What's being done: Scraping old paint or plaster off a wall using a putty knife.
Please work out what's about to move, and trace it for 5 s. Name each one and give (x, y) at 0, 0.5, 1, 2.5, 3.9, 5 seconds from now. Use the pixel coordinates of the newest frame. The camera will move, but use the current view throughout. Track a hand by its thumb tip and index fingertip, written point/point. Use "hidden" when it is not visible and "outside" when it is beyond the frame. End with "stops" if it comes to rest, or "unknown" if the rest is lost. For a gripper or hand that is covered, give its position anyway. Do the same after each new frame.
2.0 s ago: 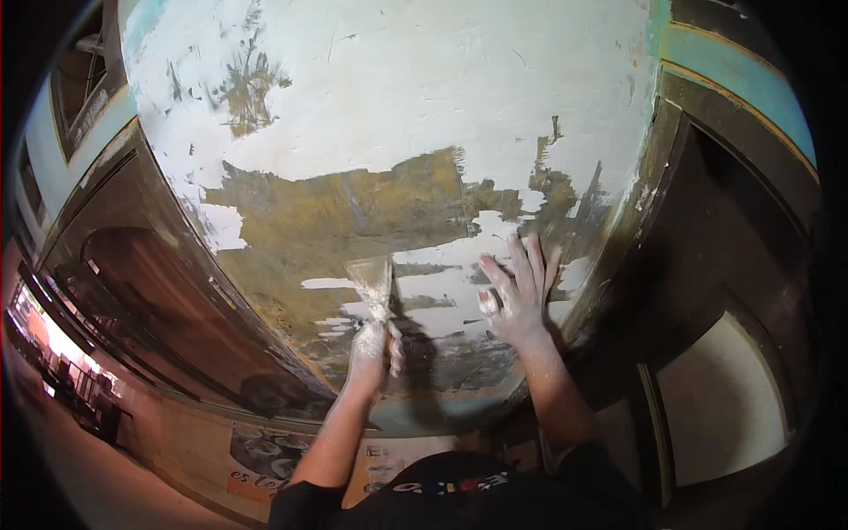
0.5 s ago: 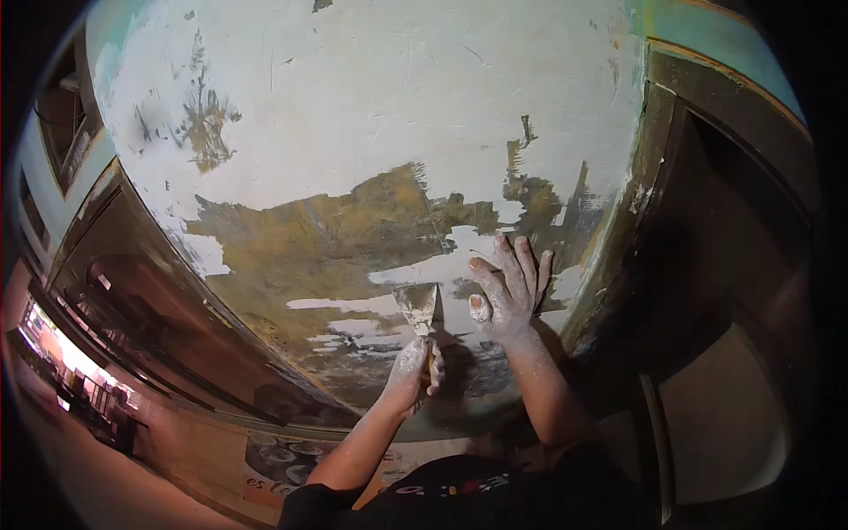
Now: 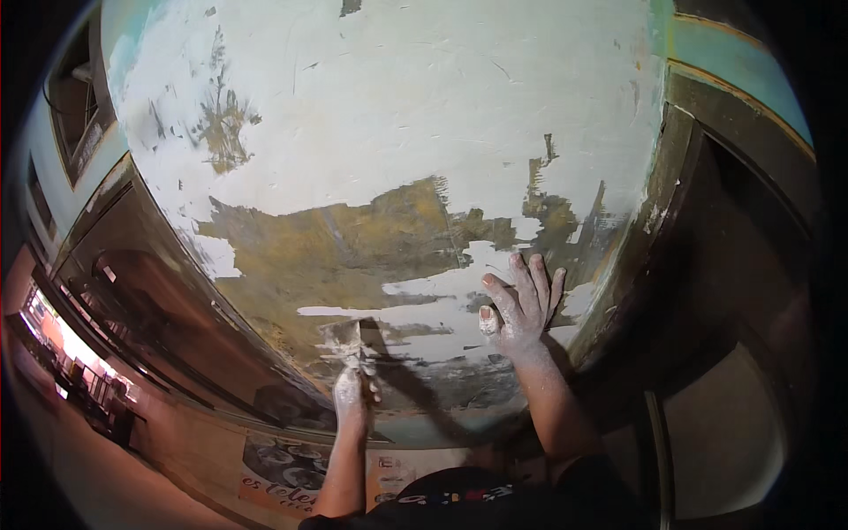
putty knife with yellow handle: (351, 354) (369, 357) (373, 353) (339, 357) (449, 347) (447, 331)
left hand: (348, 365)/(362, 373) (364, 373)/(382, 374) (370, 363)/(384, 370) (340, 368)/(345, 373) (400, 345)/(396, 341) (353, 237)/(358, 191)
right hand: (485, 302)/(484, 277) (490, 301)/(488, 276) (488, 320)/(490, 295) (359, 182)/(321, 145) (443, 365)/(441, 357) (448, 341)/(435, 357)

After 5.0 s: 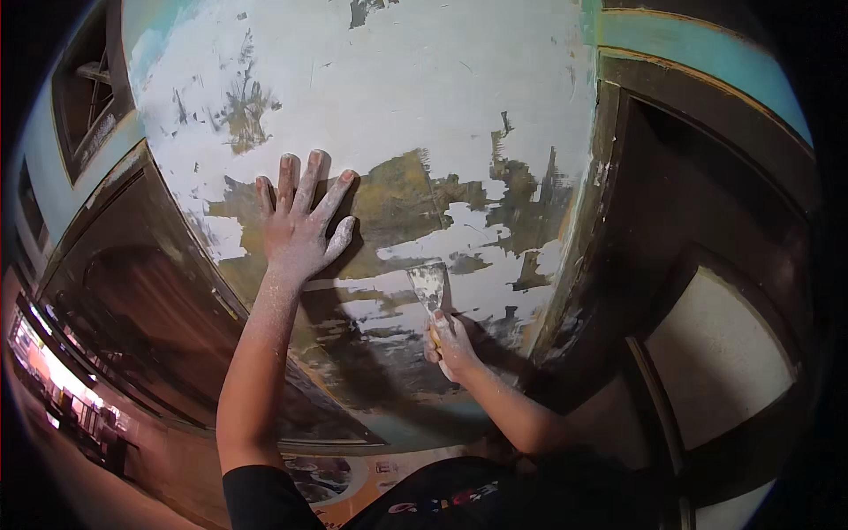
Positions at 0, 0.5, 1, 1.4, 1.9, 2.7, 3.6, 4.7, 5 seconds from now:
putty knife with yellow handle: (433, 305) (433, 293) (456, 283) (463, 279) (455, 266) (451, 298) (456, 269) (437, 276) (435, 289)
right hand: (435, 313)/(425, 331) (438, 303)/(438, 306) (463, 296)/(465, 286) (468, 291)/(464, 289) (466, 281)/(460, 288) (451, 319)/(455, 315) (449, 298)/(455, 295) (446, 291)/(441, 295) (440, 301)/(436, 302)

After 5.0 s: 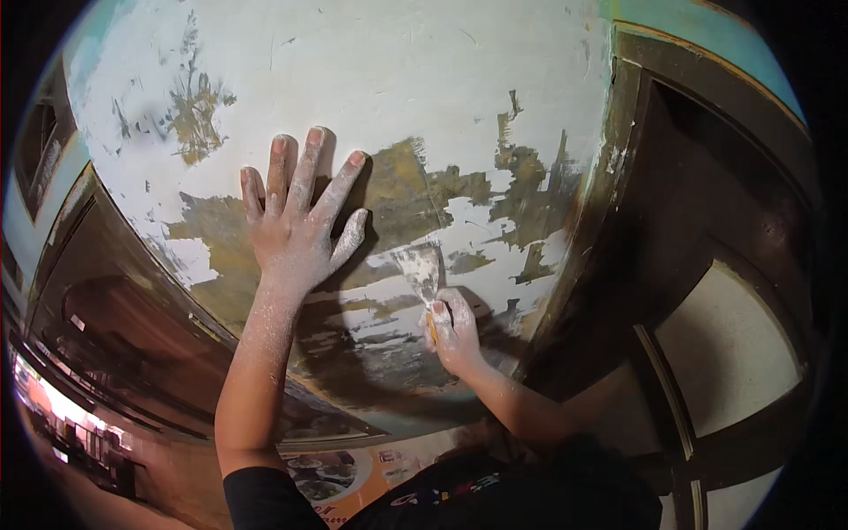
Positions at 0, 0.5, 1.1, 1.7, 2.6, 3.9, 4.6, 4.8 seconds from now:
putty knife with yellow handle: (427, 290) (411, 265) (515, 239) (485, 242) (520, 256) (531, 114) (520, 75) (493, 94)
left hand: (354, 210)/(361, 156) (346, 211)/(352, 158) (362, 249)/(362, 206) (362, 254)/(361, 211) (361, 251)/(370, 203) (366, 64)/outside (358, 111)/(360, 36) (339, 80)/(342, 5)
right hand: (434, 304)/(429, 304) (424, 287)/(428, 280) (539, 247)/(554, 239) (516, 251)/(530, 238) (520, 288)/(523, 277) (533, 175)/(537, 135) (519, 135)/(525, 89) (501, 154)/(500, 111)

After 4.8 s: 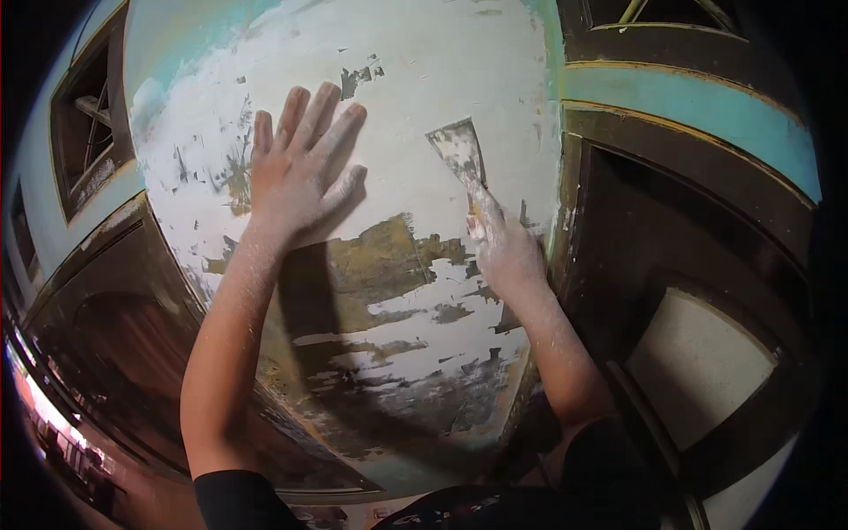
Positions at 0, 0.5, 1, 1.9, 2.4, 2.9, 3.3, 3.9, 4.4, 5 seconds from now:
putty knife with yellow handle: (470, 175) (410, 137) (372, 140) (337, 106) (409, 117) (383, 68) (368, 41) (455, 266) (443, 204) (425, 148)
left hand: (356, 163)/(360, 105) (330, 134)/(324, 78) unknown
right hand: (477, 222)/(476, 188) (425, 191)/(422, 148) (393, 192)/(382, 150) (354, 153)/(360, 121) (414, 163)/(421, 131) (396, 108)/(407, 85) (394, 89)/(398, 72) (450, 298)/(457, 262) (441, 249)/(448, 207) (426, 190)/(435, 164)

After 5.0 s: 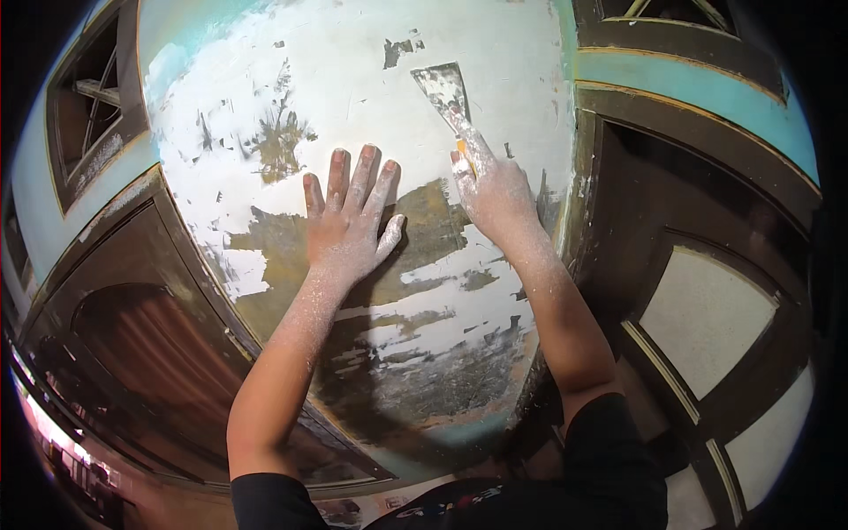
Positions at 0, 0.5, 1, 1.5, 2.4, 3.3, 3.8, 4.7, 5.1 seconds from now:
putty knife with yellow handle: (457, 121) (469, 302) (481, 348) (475, 351) (468, 366) (430, 368) (416, 375) (399, 357) (404, 343)
left hand: (394, 218)/(390, 161) (396, 266)/(392, 220) (415, 365)/(405, 343) (416, 365)/(384, 345) (404, 367)/(370, 346) unknown
right hand: (459, 158)/(465, 136) (468, 336)/(469, 308) (481, 368)/(475, 378) (475, 371)/(474, 382) (467, 382)/(469, 378) (431, 387)/(430, 386) (415, 392)/(419, 396) (403, 377)/(406, 381) (410, 369)/(415, 374)

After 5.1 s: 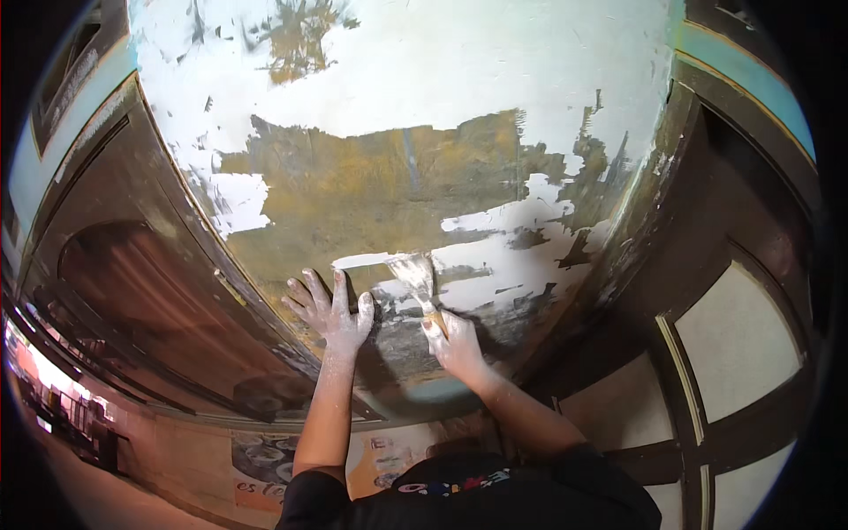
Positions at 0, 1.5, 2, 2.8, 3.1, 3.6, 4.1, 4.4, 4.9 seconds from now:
putty knife with yellow handle: (424, 294) (437, 235) (411, 222) (366, 235) (363, 240) (478, 305) (500, 272) (509, 299) (538, 260)
left hand: (365, 292)/(338, 267) (369, 301)/(350, 277) (369, 300)/(349, 276) (376, 309)/(332, 290) (375, 309)/(332, 289) (385, 307)/(329, 289) (433, 299)/(390, 272) (448, 295)/(401, 265) (500, 190)/(482, 113)
right hand: (428, 326)/(432, 330) (464, 231)/(482, 209) (441, 213)/(450, 178) (395, 220)/(397, 192) (392, 227)/(394, 200) (488, 320)/(493, 328) (497, 298)/(487, 315) (510, 321)/(500, 335) (538, 292)/(527, 310)

